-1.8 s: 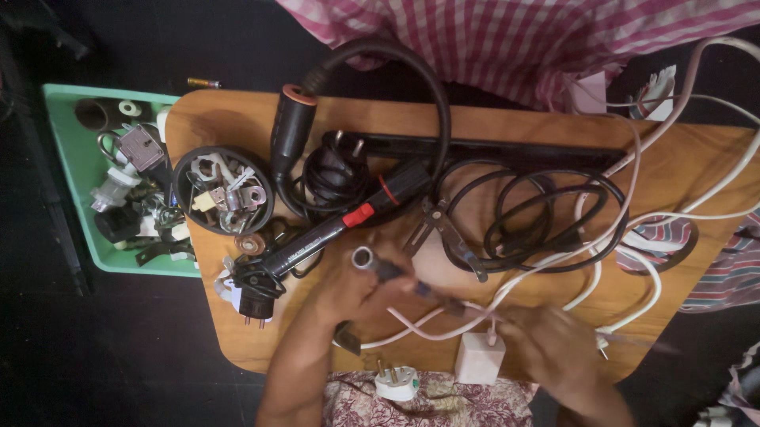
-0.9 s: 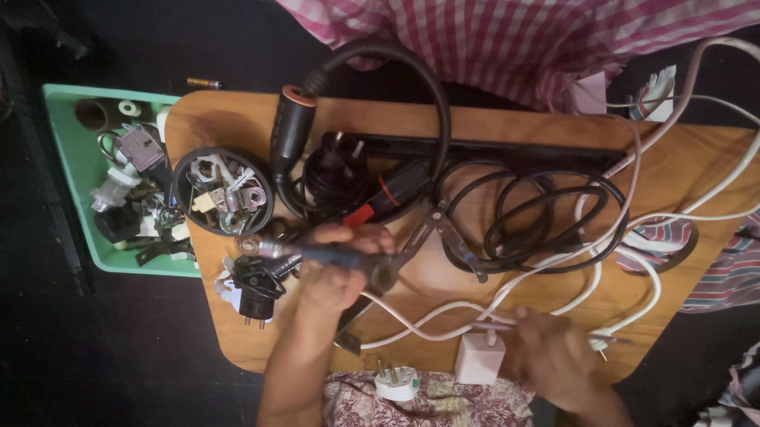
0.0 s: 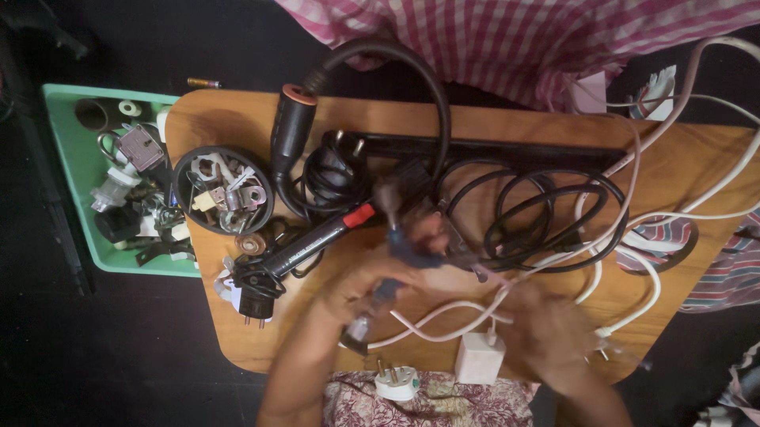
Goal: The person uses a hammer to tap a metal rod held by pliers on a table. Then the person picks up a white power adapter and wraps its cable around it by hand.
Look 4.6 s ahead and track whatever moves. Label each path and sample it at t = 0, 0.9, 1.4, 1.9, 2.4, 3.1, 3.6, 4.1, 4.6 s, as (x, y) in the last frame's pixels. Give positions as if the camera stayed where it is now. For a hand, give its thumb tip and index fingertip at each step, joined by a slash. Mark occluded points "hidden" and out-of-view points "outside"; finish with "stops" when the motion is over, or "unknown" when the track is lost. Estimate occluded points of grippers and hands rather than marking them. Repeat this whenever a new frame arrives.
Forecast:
blue Y-shaped socket wrench: (404, 253) (399, 262) (398, 275) (392, 264) (393, 259) (390, 257) (394, 264) (391, 274) (392, 266)
long thin metal rod: (564, 318) (607, 346) (559, 334) (576, 335) (597, 339) (594, 324) (595, 340) (555, 328) (583, 330)
left hand: (411, 307)/(418, 279) (404, 273)/(405, 246) (408, 285)/(405, 272) (402, 273)/(403, 265) (404, 272)/(405, 265) (400, 269)/(404, 257) (402, 276)/(405, 266) (402, 285)/(405, 273) (405, 280)/(406, 266)
right hand: (514, 305)/(518, 278) (550, 312)/(560, 306) (527, 326)/(521, 302) (534, 321)/(530, 299) (541, 317)/(540, 304) (532, 307)/(533, 290) (528, 319)/(534, 304) (513, 316)/(516, 300) (530, 333)/(525, 296)

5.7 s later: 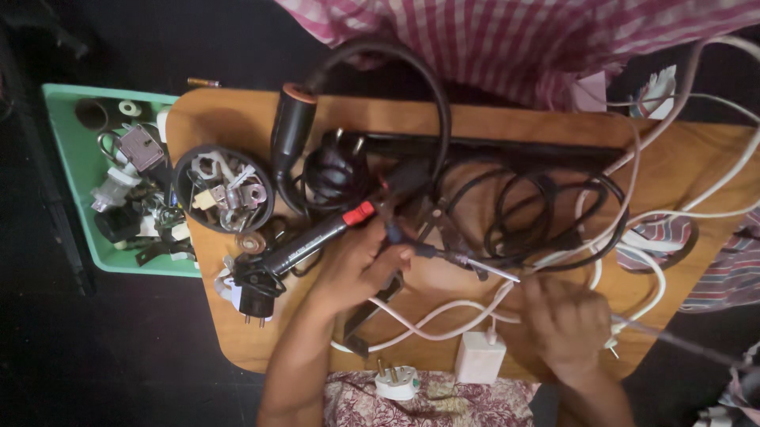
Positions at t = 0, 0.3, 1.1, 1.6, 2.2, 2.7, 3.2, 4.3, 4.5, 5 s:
blue Y-shaped socket wrench: (397, 236) (397, 223) (399, 206) (403, 235) (402, 222) (402, 225) (404, 218) (392, 231) (391, 217) (393, 223)
long thin metal rod: (600, 313) (589, 303) (575, 258) (571, 283) (585, 277) (576, 296) (568, 271) (581, 298) (606, 298) (607, 294)
left hand: (406, 248)/(408, 236) (410, 234)/(410, 222) (412, 217)/(413, 199) (412, 248)/(413, 232) (413, 236)/(414, 221) (412, 238)/(413, 221) (415, 231)/(417, 216) (403, 243)/(405, 231) (403, 231)/(404, 216) (405, 235)/(406, 219)
right hand: (518, 296)/(529, 271) (513, 279)/(525, 256) (517, 238)/(525, 224) (507, 274)/(510, 252) (511, 260)/(518, 242) (505, 285)/(512, 263) (497, 256)/(518, 237) (526, 284)/(533, 271) (550, 279)/(542, 259) (537, 268)/(544, 258)

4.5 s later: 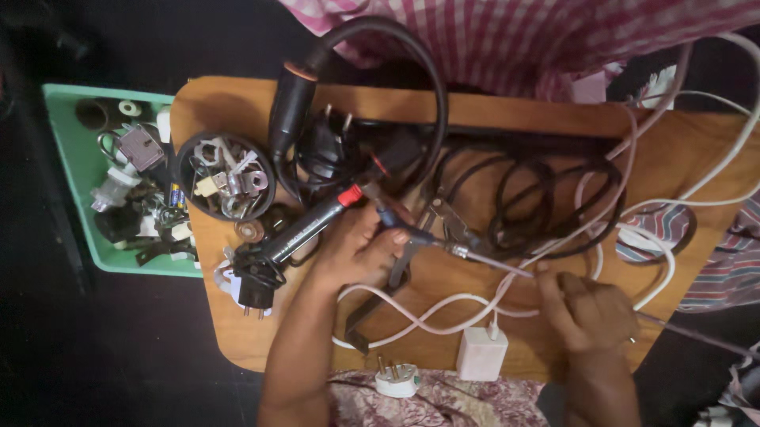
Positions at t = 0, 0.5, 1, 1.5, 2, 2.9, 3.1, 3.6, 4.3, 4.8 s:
blue Y-shaped socket wrench: (393, 222) (395, 227) (399, 223) (398, 219) (399, 224) (405, 235) (400, 230) (403, 231) (411, 240) (379, 263)
long thin metal rod: (608, 302) (609, 299) (611, 301) (600, 281) (591, 281) (612, 296) (606, 307) (601, 310) (573, 314) (561, 328)
left hand: (405, 236)/(406, 220) (406, 239)/(407, 224) (413, 233)/(412, 217) (413, 231)/(411, 214) (414, 238)/(413, 220) (416, 247)/(412, 228) (414, 239)/(413, 224) (414, 244)/(413, 231) (417, 255)/(418, 239) (389, 293)/(398, 263)
right hand: (551, 284)/(543, 264) (538, 273)/(545, 262) (538, 267)/(541, 256) (527, 249)/(534, 243) (514, 257)/(535, 252) (511, 277)/(534, 261) (527, 273)/(535, 264) (524, 287)/(532, 265) (516, 294)/(523, 280) (516, 333)/(505, 299)

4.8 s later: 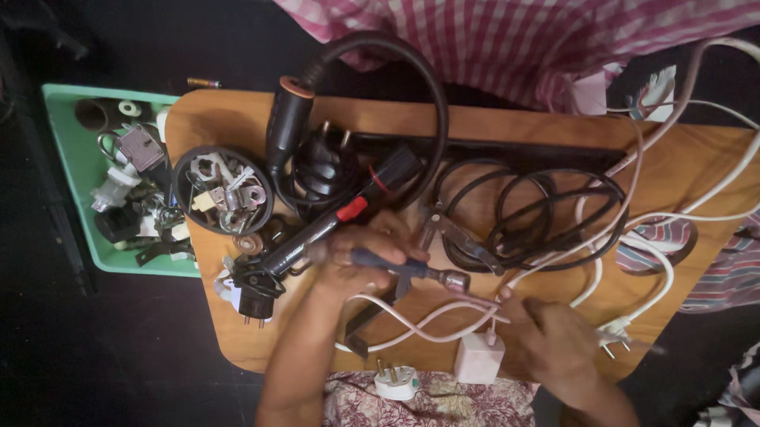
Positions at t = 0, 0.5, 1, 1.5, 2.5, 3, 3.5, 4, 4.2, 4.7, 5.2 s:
blue Y-shaped socket wrench: (378, 260) (392, 239) (393, 237) (396, 249) (402, 251) (405, 248) (401, 238) (403, 249) (413, 260) (404, 246) (407, 247)
long thin metal rod: (560, 324) (541, 313) (560, 333) (580, 331) (609, 346) (604, 330) (608, 325) (611, 341) (610, 322) (616, 301) (614, 314)
left hand: (388, 290)/(397, 260) (384, 271)/(377, 243) (292, 254)/(369, 256) (358, 283)/(371, 242) (414, 267)/(418, 253) (417, 264)/(418, 249) (408, 253)/(412, 236) (413, 272)/(415, 258) (420, 274)/(421, 257) (419, 263)/(417, 248) (420, 263)/(413, 247)
right hand: (516, 328)/(505, 294) (505, 311)/(500, 284) (505, 337)/(497, 311) (527, 310)/(529, 290) (547, 318)/(548, 302) (545, 308)/(542, 291) (545, 301)/(552, 294) (541, 323)/(557, 308) (552, 329)/(556, 306) (562, 280)/(571, 289) (560, 310)/(554, 283)

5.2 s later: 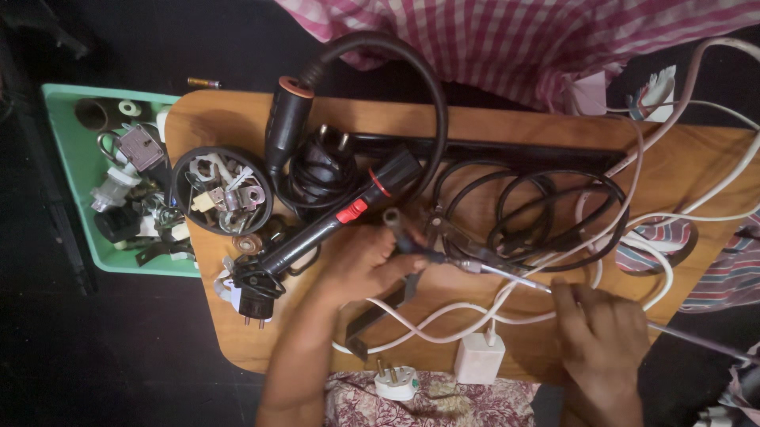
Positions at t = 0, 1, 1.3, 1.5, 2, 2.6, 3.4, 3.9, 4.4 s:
long thin metal rod: (616, 313) (605, 345) (602, 343) (605, 347) (605, 342) (589, 337) (581, 331) (610, 325) (601, 342)
left hand: (422, 262)/(415, 245) (420, 262)/(420, 254) (428, 261)/(427, 250) (430, 259)/(425, 250) (434, 250)/(426, 243) (428, 261)/(423, 251) (430, 266)/(422, 261) (433, 254)/(424, 245) (432, 262)/(427, 254)
right hand: (561, 309)/(556, 282) (545, 332)/(535, 300) (560, 337)/(547, 298) (566, 341)/(551, 299) (566, 340)/(549, 293) (543, 324)/(536, 300) (532, 324)/(516, 298) (533, 305)/(530, 275) (513, 317)/(519, 290)

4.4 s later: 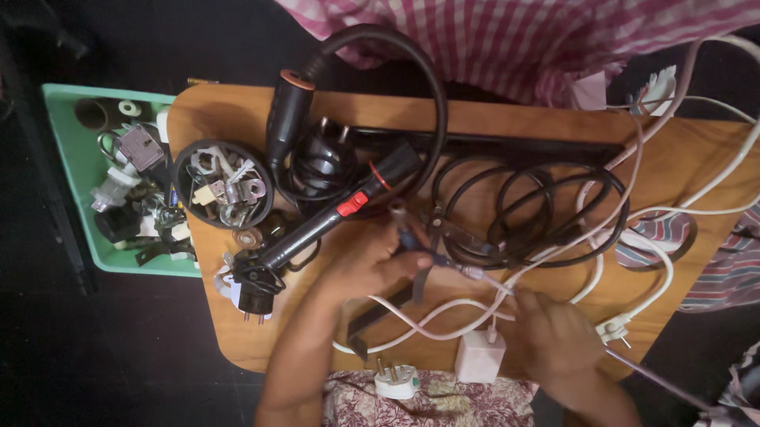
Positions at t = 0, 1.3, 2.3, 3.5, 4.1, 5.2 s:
blue Y-shaped socket wrench: (411, 243) (420, 266) (400, 275) (385, 256) (408, 257) (392, 270)
long thin metal rod: (600, 344) (558, 341) (583, 314) (569, 332) (612, 347) (593, 343)
left hand: (430, 264)/(425, 256) (433, 287)/(429, 273) (407, 296)/(419, 263) (383, 282)/(365, 217) (415, 276)/(387, 218) (414, 290)/(407, 274)
right hand: (512, 319)/(518, 292) (512, 324)/(498, 311) (558, 322)/(547, 278) (544, 346)/(537, 304) (550, 324)/(538, 296) (542, 330)/(528, 302)

